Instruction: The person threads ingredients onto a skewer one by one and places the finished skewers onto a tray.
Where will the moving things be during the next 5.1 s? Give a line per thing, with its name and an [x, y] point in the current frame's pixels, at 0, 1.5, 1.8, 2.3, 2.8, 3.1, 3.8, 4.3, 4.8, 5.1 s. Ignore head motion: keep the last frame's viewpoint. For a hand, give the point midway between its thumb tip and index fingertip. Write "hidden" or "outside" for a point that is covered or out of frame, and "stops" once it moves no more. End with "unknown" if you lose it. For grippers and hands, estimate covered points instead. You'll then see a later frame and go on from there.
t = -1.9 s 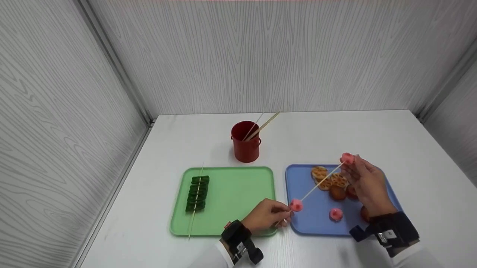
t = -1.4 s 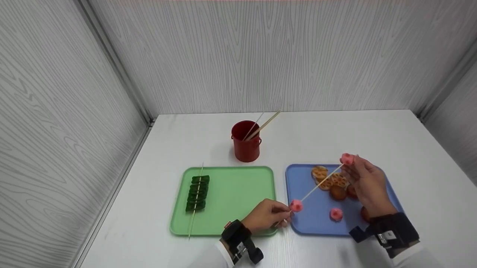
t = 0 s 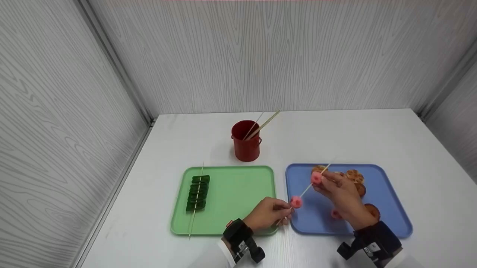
pink flower-shaped food piece: [316, 178] [306, 190] [306, 190] [305, 193] stops
pink flower-shaped food piece: [335, 214] [335, 214] [335, 214] [335, 214] [333, 210] [332, 207] [329, 202] [329, 183] [339, 169] [345, 167]
right hand: [317, 172] [304, 182] [316, 176] [323, 182] [324, 204] [324, 207] [323, 198] [324, 178] [339, 164] [346, 162]

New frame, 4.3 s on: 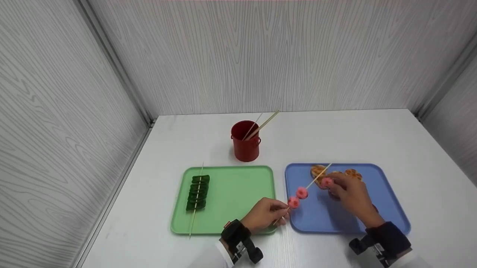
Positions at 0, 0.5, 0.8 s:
pink flower-shaped food piece: [327, 182] [338, 168] [343, 166]
right hand: [323, 177] [337, 163] [344, 161]

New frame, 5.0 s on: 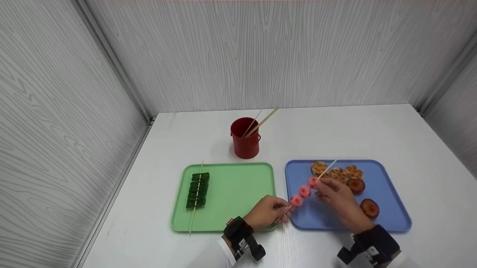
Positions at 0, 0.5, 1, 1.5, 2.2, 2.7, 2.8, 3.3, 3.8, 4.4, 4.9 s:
bamboo skewer: [306, 190] [300, 190] [279, 190] [253, 194] [224, 195] [218, 196] stops
pink flower-shaped food piece: [297, 200] [290, 200] [274, 197] [251, 195] [224, 197] [218, 201] [216, 201] [213, 203] [215, 203] hidden hidden
pink flower-shaped food piece: [305, 191] [298, 190] [280, 187] [257, 184] [224, 187] [218, 191] [217, 191] [214, 194] [216, 193] hidden hidden
pink flower-shaped food piece: [313, 182] [307, 182] [288, 179] [261, 174] [226, 178] [219, 181] [218, 181] stops
left hand: [288, 207] [282, 206] [267, 203] [247, 202] [222, 204] [217, 207] [216, 207] [213, 212] [211, 210] [227, 181] [246, 158]
right hand: [312, 178] [309, 183] [301, 209] [304, 222] [305, 222] [305, 223] [305, 223] [305, 222] [305, 222] [303, 221] [291, 201]

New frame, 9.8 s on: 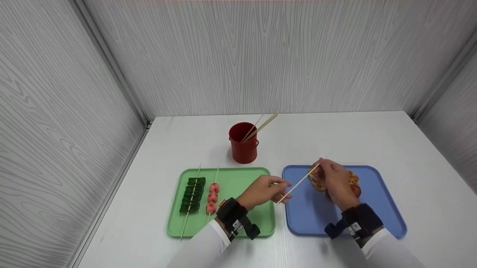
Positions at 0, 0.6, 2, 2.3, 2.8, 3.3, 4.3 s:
bamboo skewer: [299, 183] [296, 203] stops
lotus root slice: [315, 173] [315, 173] [315, 173] [315, 173] [309, 173] [307, 161] [316, 154]
left hand: [286, 181] [297, 209] [293, 216] [293, 218] stops
right hand: [313, 159] [298, 165] [318, 167] [315, 174] [310, 173] [309, 157] [318, 149]

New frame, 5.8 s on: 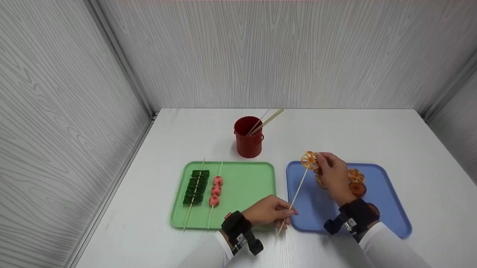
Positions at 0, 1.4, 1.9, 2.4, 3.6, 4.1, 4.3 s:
bamboo skewer: [294, 197] [285, 189] stops
lotus root slice: [310, 160] [286, 181] [296, 174] [295, 176] [292, 178] stops
left hand: [292, 210] [285, 192] [289, 197] [289, 197] [286, 199] stops
right hand: [312, 151] [289, 172] [298, 165] [297, 168] [316, 165] [317, 177] [315, 179]

